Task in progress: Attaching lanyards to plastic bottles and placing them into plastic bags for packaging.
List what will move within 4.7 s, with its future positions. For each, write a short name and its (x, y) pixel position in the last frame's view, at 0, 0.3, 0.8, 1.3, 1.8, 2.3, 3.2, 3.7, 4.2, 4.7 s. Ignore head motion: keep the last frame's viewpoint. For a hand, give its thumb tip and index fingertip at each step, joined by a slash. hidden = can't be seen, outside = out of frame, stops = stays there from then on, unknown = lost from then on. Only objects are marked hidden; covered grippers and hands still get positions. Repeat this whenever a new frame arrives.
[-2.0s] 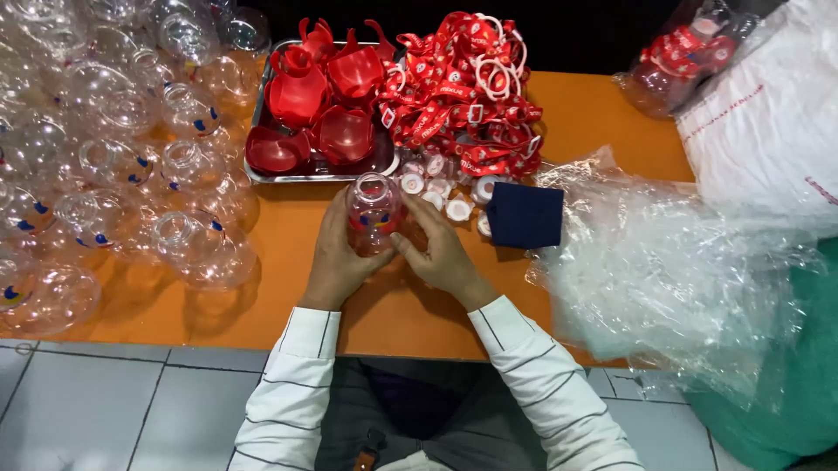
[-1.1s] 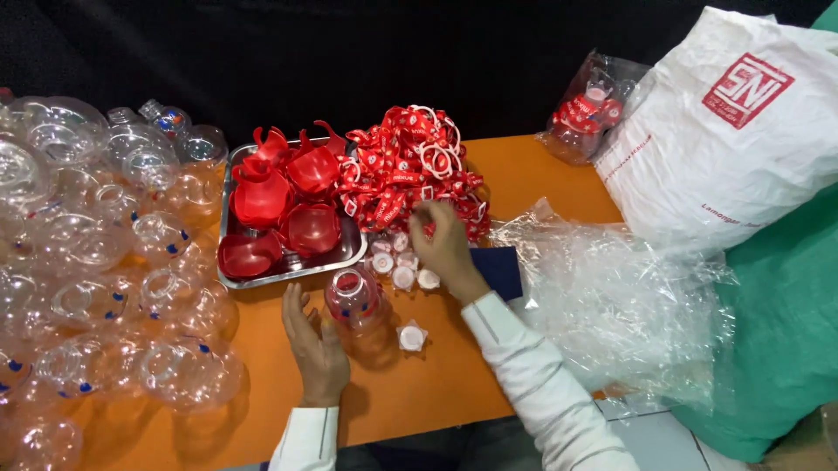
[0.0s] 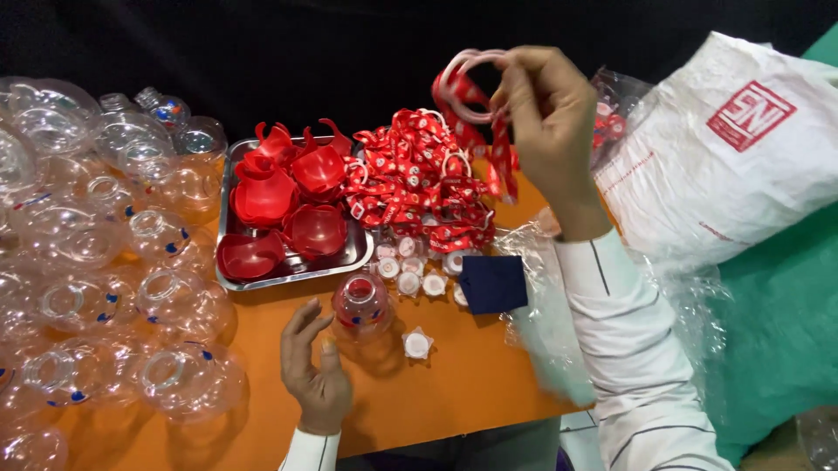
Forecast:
red printed lanyard with pink ring: (478, 115) (439, 328) (453, 395) (405, 405) (414, 386) (439, 374) (451, 342) (449, 370) (442, 364) (431, 355)
left hand: (325, 342)/(330, 318) (422, 328)/(371, 276) (396, 362)/(405, 372) (263, 403)/(284, 464) (348, 428)/(362, 422) (415, 385)/(426, 392) (344, 366)/(343, 348) (372, 399)/(363, 365) (450, 381)/(416, 312) (394, 341)/(386, 324)
right hand: (508, 72)/(496, 71) (457, 277)/(446, 256) (480, 356)/(495, 381) (507, 380)/(503, 375) (473, 356)/(479, 345) (438, 402)/(455, 322) (570, 312)/(554, 317) (545, 344)/(536, 337) (462, 377)/(459, 352) (495, 325)/(495, 310)

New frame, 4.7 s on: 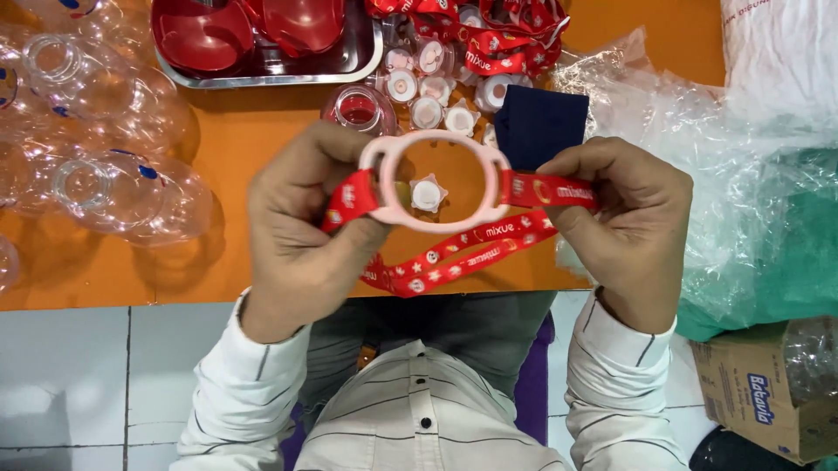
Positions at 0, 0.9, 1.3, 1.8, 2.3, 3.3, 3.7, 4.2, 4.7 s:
red printed lanyard with pink ring: (452, 222) (441, 237) (500, 230) (478, 228) (448, 229) (428, 244) (370, 249) (478, 254) (442, 228)
left hand: (398, 198)/(388, 167) (366, 213)/(389, 190) (457, 265)/(493, 228) (506, 279)/(520, 233) (454, 248)/(468, 244) (376, 215)/(380, 199) (236, 189)/(232, 186) (479, 261)/(495, 197) (303, 176)/(290, 159)
right hand: (555, 193)/(555, 169) (553, 220)/(546, 193) (551, 196)/(553, 160) (554, 218)/(558, 173) (461, 292)/(477, 233) (478, 275)/(478, 232) (478, 268)/(476, 229) (470, 275)/(465, 232) (615, 239)/(606, 240)

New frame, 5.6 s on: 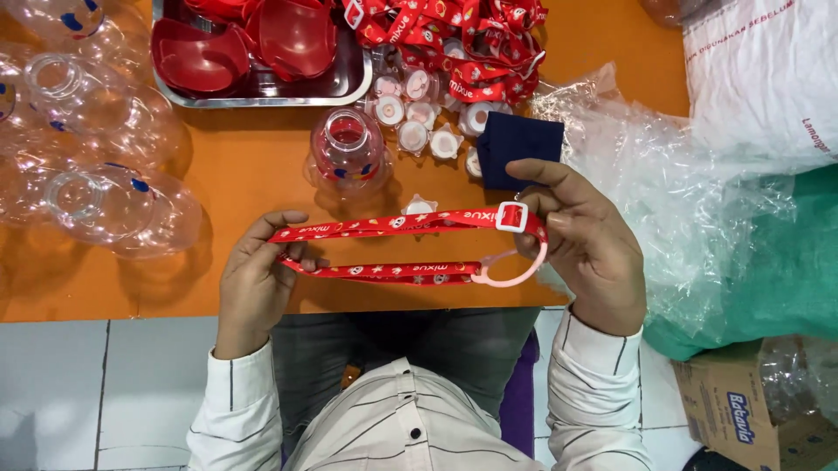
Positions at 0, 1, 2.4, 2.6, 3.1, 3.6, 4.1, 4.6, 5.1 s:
red printed lanyard with pink ring: (416, 245) (410, 250) (397, 266) (385, 256) (364, 226) (361, 217) (360, 223) stops
left hand: (284, 241)/(303, 218) (369, 209)/(381, 162) (379, 214)/(380, 219) (365, 203)/(358, 205) (334, 161)/(330, 159) (325, 145)/(326, 151) (318, 146)/(321, 155) (314, 135)/(312, 154) (315, 128)/(312, 139)
right hand: (551, 217)/(515, 169) (433, 208)/(413, 138) (428, 200)/(417, 219) (398, 193)/(394, 197) (382, 154)/(385, 156) (375, 134)/(381, 142) (369, 134)/(368, 143) (384, 128)/(387, 149) (393, 122)/(396, 137)

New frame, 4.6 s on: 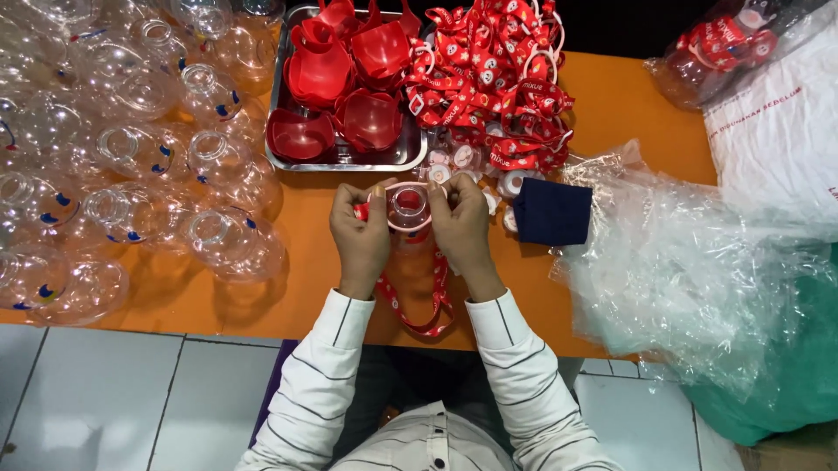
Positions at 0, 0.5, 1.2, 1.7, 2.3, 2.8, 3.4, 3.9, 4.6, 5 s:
clear plastic bottle with blue eyes and red collar: (409, 217) (409, 217) (409, 217) (409, 217) (406, 219) (422, 209) (412, 211) (409, 216) (403, 209) (389, 161)
red printed lanyard with pink ring: (412, 266) (411, 265) (411, 274) (410, 280) (412, 284) (407, 288) (395, 274) (415, 283) (424, 272) (430, 197)
left hand: (382, 188)/(378, 202) (381, 184)/(377, 193) (378, 199)/(373, 209) (377, 210)/(381, 209) (378, 201)/(388, 212) (383, 224)/(384, 233) (383, 216)/(380, 226) (438, 249)/(411, 185) (434, 235)/(394, 178) (429, 192)/(361, 119)
right hand: (435, 184)/(437, 201) (442, 182)/(443, 194) (442, 197)/(442, 206) (443, 209)/(443, 216) (432, 218)/(448, 190) (398, 239)/(429, 174) (399, 247)/(416, 181) (441, 228)/(441, 232) (430, 261)/(453, 211) (409, 240)/(441, 194)

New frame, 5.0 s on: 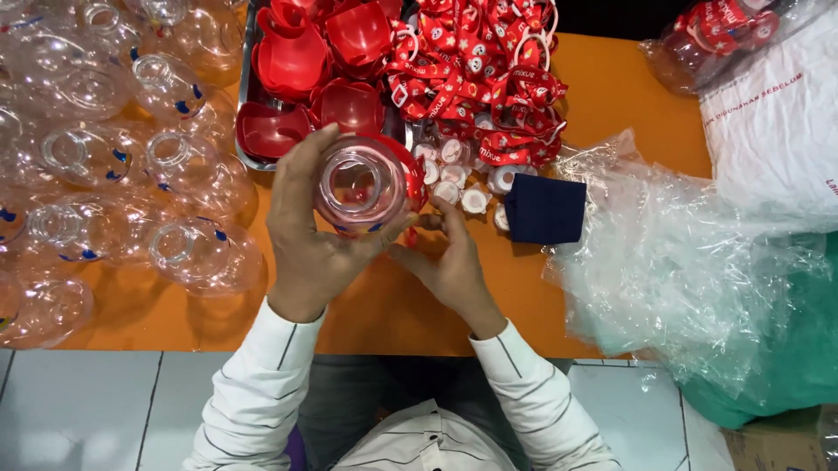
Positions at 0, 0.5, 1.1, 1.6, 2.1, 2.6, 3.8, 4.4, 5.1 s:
clear plastic bottle with blue eyes and red collar: (364, 184) (340, 153) (360, 172) (309, 134) (338, 188) (361, 204) (364, 198) stops
red printed lanyard with pink ring: (414, 209) (405, 188) (413, 203) (401, 220) (384, 281) (384, 283) (391, 271) (394, 278) (409, 257)
left hand: (411, 209)/(332, 132) (412, 198)/(299, 84) (441, 209)/(311, 98) (388, 145)/(272, 79) (381, 198)/(314, 161) (380, 238)/(326, 170) (374, 234)/(362, 169) (374, 235)/(362, 170) (388, 242)/(334, 171)
right hand: (393, 250)/(426, 200) (397, 236)/(395, 224) (390, 243)/(415, 199) (430, 259)/(437, 252) (419, 345)/(418, 325) (408, 358)/(410, 329) (427, 185)/(421, 201) (400, 213)/(409, 182) (465, 234)/(460, 235)

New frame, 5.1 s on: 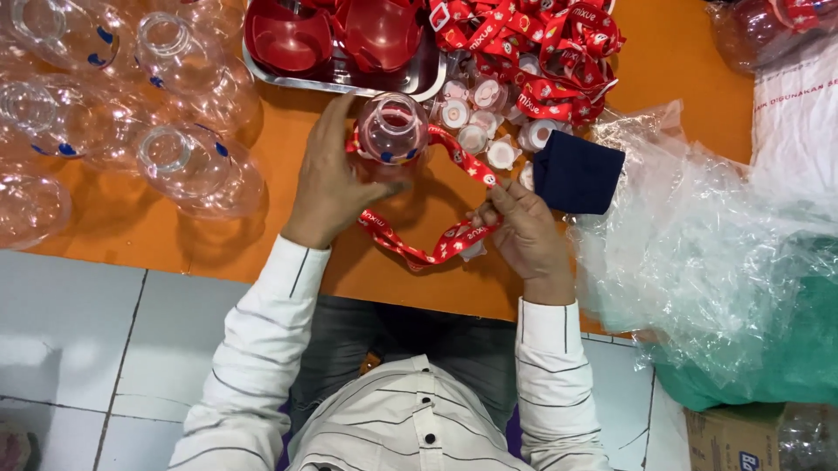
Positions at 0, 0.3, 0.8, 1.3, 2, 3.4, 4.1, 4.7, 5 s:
clear plastic bottle with blue eyes and red collar: (392, 136) (391, 140) (404, 135) (440, 166) (433, 169) (438, 169) (439, 169) stops
red printed lanyard with pink ring: (427, 207) (422, 202) (444, 212) (463, 231) (438, 242) stops
white crown-shaped bottle cap: (471, 246) (471, 246) (470, 247) (528, 200) (457, 147) (459, 152) stops
left hand: (406, 187)/(356, 95) (381, 198)/(346, 135) (435, 177)/(395, 99) (455, 211)/(436, 137) (455, 207)/(433, 134) (459, 205)/(436, 133) (458, 205)/(437, 136) (462, 203)/(437, 134) (454, 202)/(437, 135)
right hand: (490, 190)/(485, 191) (503, 181)/(494, 187) (453, 264)/(490, 208) (532, 215)/(530, 188) (439, 167)/(454, 124) (437, 175)/(459, 114) (434, 160)/(463, 140) (449, 172)/(442, 126) (428, 201)/(464, 74)

